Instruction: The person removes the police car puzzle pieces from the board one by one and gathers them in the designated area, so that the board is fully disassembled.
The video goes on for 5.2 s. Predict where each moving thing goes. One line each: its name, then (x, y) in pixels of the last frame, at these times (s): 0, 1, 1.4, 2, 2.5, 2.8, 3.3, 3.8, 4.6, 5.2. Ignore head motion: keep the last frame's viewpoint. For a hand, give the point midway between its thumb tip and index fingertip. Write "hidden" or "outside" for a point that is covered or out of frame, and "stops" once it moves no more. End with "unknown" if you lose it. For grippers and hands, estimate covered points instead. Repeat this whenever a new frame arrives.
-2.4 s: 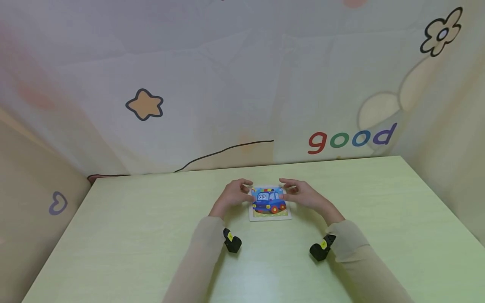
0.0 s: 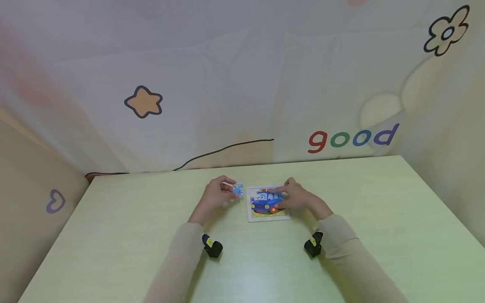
light blue sky corner puzzle piece: (238, 190) (161, 211) (160, 214) stops
left hand: (239, 187) (169, 204) (166, 206) (178, 197) (234, 192) (255, 190) (265, 188) (266, 189) (264, 188) (257, 186)

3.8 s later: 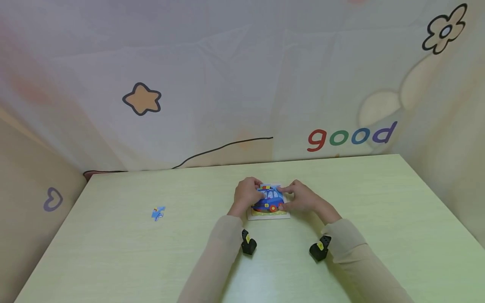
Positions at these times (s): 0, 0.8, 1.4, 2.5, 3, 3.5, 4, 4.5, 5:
police siren lights puzzle piece: (266, 189) (265, 188) (257, 186) (181, 208) stops
left hand: (265, 187) (263, 187) (257, 185) (186, 204) (183, 205) (182, 205) (199, 199) (249, 191) (271, 188)

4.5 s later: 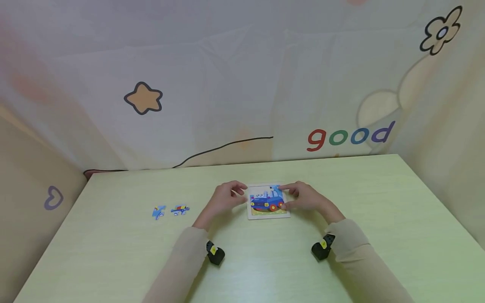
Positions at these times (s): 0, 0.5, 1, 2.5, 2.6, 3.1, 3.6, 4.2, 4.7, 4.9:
light blue rear window corner puzzle piece: (276, 190) (276, 190) (276, 190) (277, 190) (277, 190) (276, 190) (276, 189) (271, 186) (228, 193) (210, 198)
left hand: (249, 191) (272, 187) (273, 188) (273, 188) (274, 188) (272, 187) (274, 186) (271, 180) (232, 186) (214, 192)

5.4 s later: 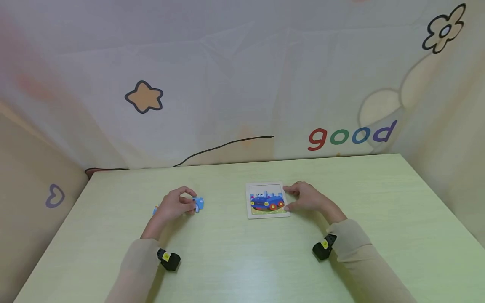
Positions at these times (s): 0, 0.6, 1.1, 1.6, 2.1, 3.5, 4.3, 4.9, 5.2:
left hand: (202, 198) (203, 202) (204, 201) (207, 198) (246, 197) (256, 198) stops

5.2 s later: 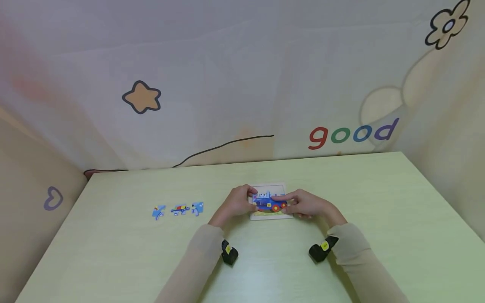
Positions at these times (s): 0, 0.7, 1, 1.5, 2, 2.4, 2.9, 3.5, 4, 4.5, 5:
dark blue car hood puzzle piece: (258, 200) (259, 200) (259, 199) (252, 196) (192, 208) (154, 222) (153, 227) stops
left hand: (259, 197) (261, 196) (261, 196) (256, 194) (197, 204) (164, 216) (163, 223) (164, 221) (178, 212) (233, 207) (268, 195)

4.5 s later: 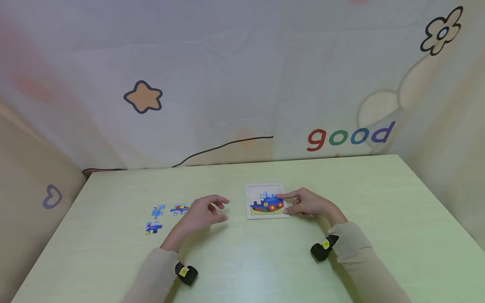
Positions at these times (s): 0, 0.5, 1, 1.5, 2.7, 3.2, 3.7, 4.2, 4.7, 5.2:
blue car windshield and door puzzle piece: (265, 199) (265, 199) (265, 200) (266, 199) (266, 197) (242, 198) (182, 217) (175, 226) stops
left hand: (232, 207) (267, 196) (269, 195) (268, 195) (269, 193) (244, 192) (189, 211) (182, 218) (183, 219) (190, 215)

